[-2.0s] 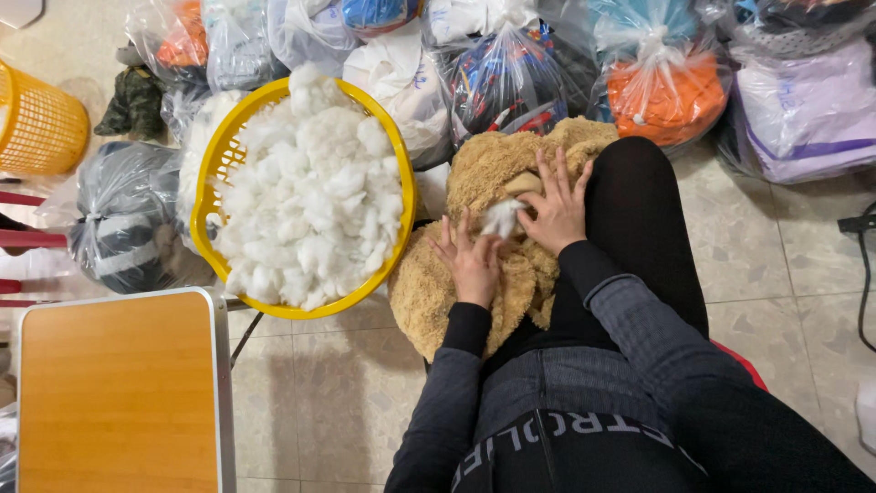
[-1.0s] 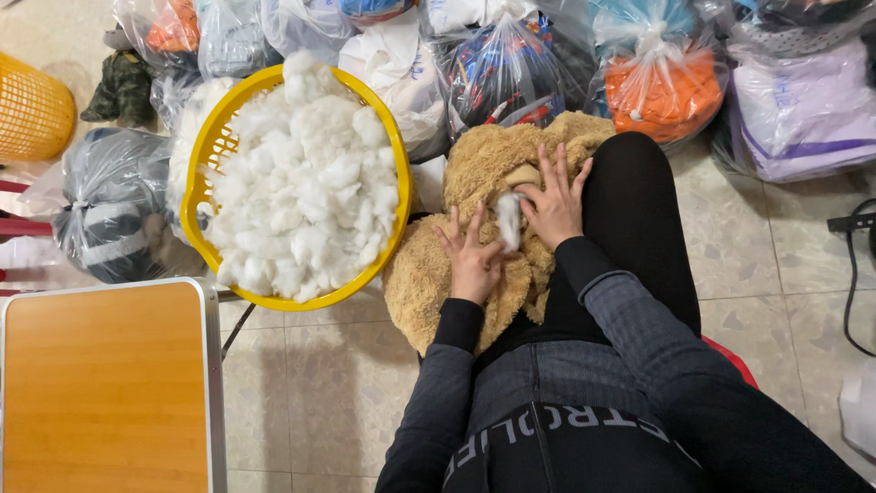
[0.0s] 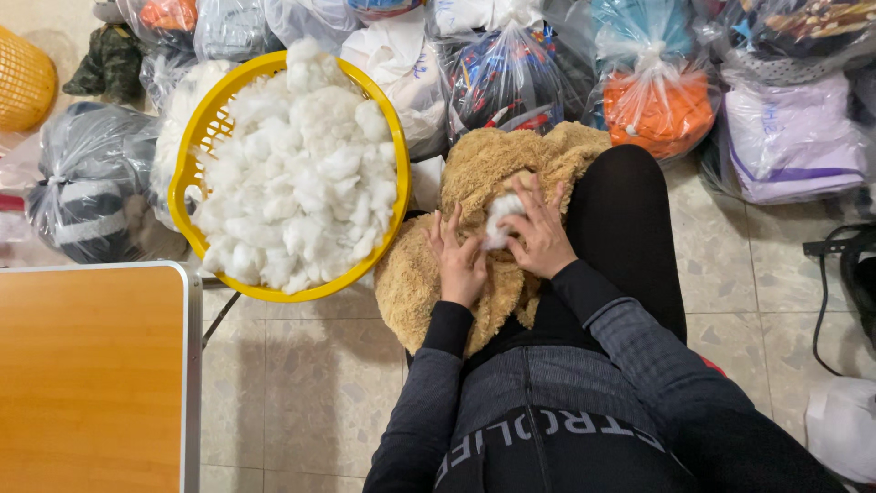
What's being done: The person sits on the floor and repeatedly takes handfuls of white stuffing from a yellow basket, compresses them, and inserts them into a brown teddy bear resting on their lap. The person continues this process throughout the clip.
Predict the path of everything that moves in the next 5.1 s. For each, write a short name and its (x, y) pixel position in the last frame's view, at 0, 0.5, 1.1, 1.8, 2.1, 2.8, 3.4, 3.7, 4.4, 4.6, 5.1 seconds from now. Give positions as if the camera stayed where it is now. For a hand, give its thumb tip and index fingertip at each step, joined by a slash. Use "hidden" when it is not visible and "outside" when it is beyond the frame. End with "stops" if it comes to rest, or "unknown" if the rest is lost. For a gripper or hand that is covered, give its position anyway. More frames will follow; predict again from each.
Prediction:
tuft of white stuffing: (498, 227) (468, 242) (370, 181) hidden hidden hidden hidden hidden hidden hidden hidden
left hand: (482, 250)/(485, 247) (464, 256)/(459, 255) (377, 182)/(373, 196) (390, 180)/(384, 173) (399, 187)/(392, 181) (418, 186)/(391, 156) (453, 207)/(443, 187) (513, 223)/(512, 204) (504, 221)/(500, 226) (499, 231)/(499, 233) (500, 239)/(498, 230)
right hand: (507, 241)/(504, 231) (503, 239)/(503, 220) (502, 236)/(493, 227) (417, 190)/(391, 166) (407, 185)/(394, 173) (488, 210)/(471, 186) (533, 213)/(529, 195) (523, 214)/(524, 198) (526, 227)/(531, 193) (524, 225)/(525, 197) (517, 222)/(522, 222)

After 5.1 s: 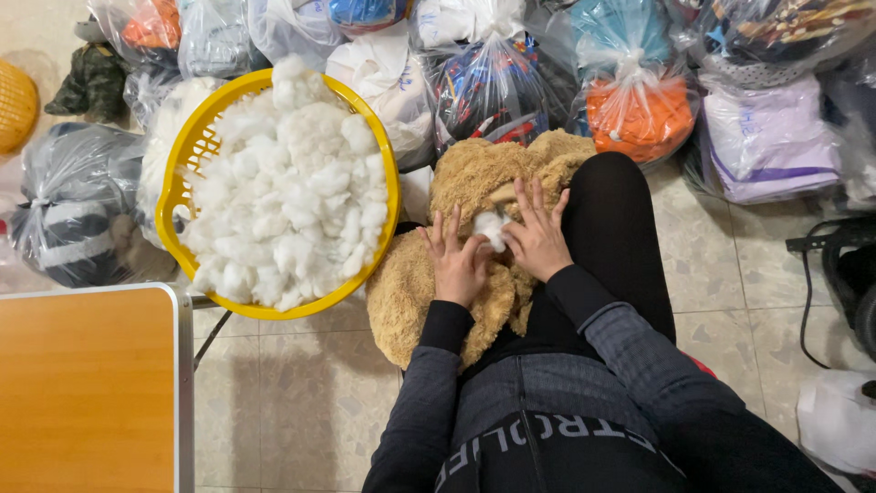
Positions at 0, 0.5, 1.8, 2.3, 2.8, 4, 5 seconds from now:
brown plush teddy bear: (476, 244) (475, 246) (465, 252) (454, 255) stops
tuft of white stuffing: (490, 230) (483, 236) (446, 245) (297, 277) hidden hidden hidden
left hand: (489, 252)/(487, 244) (481, 253)/(484, 251) (429, 259)/(431, 242) (312, 275)/(308, 264) (344, 266)/(334, 264) (337, 231)/(303, 208) (339, 229)/(302, 204)
right hand: (505, 235)/(510, 235) (508, 256)/(501, 242) (487, 258)/(473, 229) (441, 274)/(425, 254) (427, 282)/(412, 269) (357, 246)/(310, 208) (356, 241)/(314, 214)

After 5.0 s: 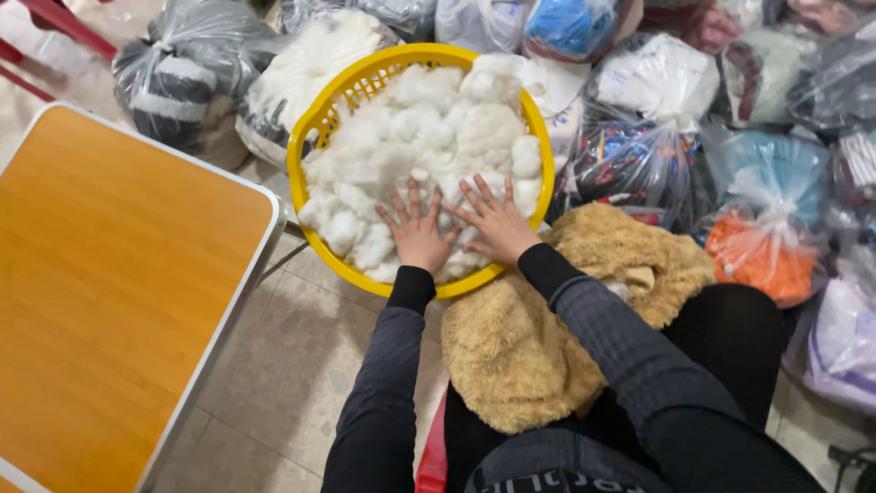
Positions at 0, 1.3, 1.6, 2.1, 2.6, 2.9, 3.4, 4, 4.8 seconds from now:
brown plush teddy bear: (564, 311) (593, 313) (588, 309) (580, 314) (581, 316) (583, 313) (593, 311) (583, 314) (579, 311)
tuft of white stuffing: (616, 290) (616, 290) (620, 296) (614, 300) (610, 316) (607, 317) (610, 323) (603, 337) (616, 348)
left hand: (459, 231)/(438, 190) (548, 284)/(536, 238) (610, 322)/(614, 299) (597, 300)/(610, 289) (607, 323)/(600, 325) (599, 323)/(597, 316) (598, 337)/(609, 331) (588, 338)/(603, 336) (621, 362)/(613, 349)
right hand: (468, 250)/(447, 206) (628, 311)/(639, 295) (621, 306)/(635, 288) (618, 317)/(619, 316) (621, 325)/(617, 303) (627, 325)/(621, 320) (625, 325)/(626, 316) (636, 343)/(626, 345) (608, 347)/(637, 330)

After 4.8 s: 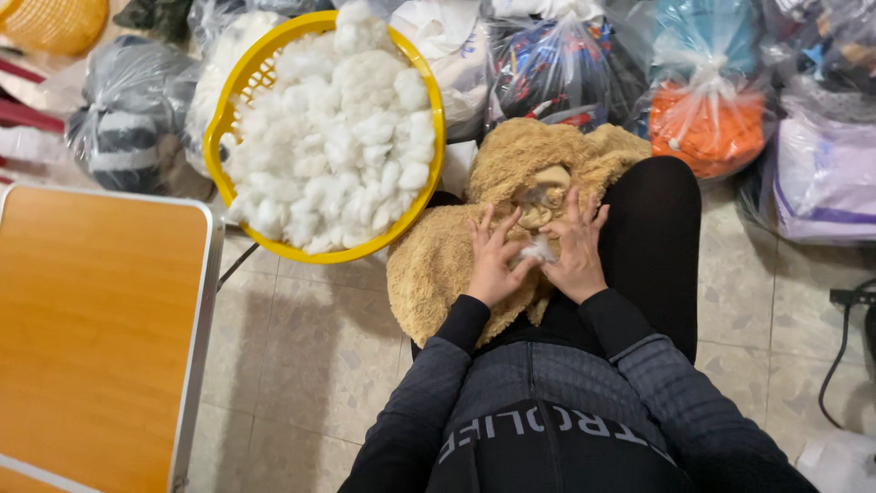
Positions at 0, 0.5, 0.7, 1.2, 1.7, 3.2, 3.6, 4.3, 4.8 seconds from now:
brown plush teddy bear: (506, 229) (506, 229) (506, 229) (506, 229) (506, 229) (503, 220) (520, 224) stops
tuft of white stuffing: (535, 251) (392, 225) (365, 235) (382, 230) hidden hidden hidden hidden hidden
left hand: (538, 261)/(531, 253) (390, 233)/(391, 227) (361, 246)/(360, 236) (384, 239)/(378, 227) (385, 221)/(380, 227) (517, 230)/(519, 220) (535, 243)/(532, 234) (534, 237)/(535, 221) (535, 218)/(533, 187)
right hand: (528, 252)/(546, 228) (505, 248)/(504, 230) (446, 248)/(443, 239) (395, 238)/(406, 231) (396, 224)/(397, 215) (550, 210)/(551, 194) (546, 195)/(558, 183) (560, 192)/(565, 194) (561, 212)/(559, 214)

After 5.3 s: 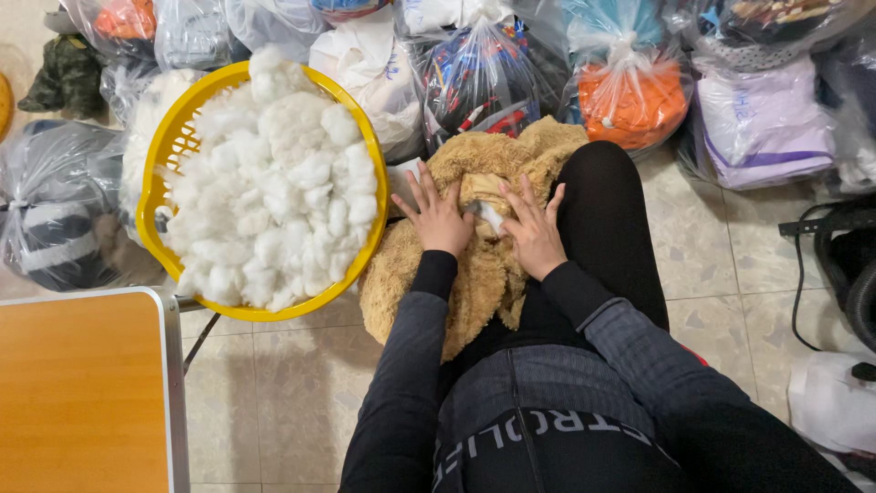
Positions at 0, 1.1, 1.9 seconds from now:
left hand: (470, 214)/(457, 183) (471, 194)/(466, 200) (469, 194)/(464, 198)
right hand: (513, 229)/(510, 236) (484, 220)/(488, 199) (490, 202)/(491, 200)

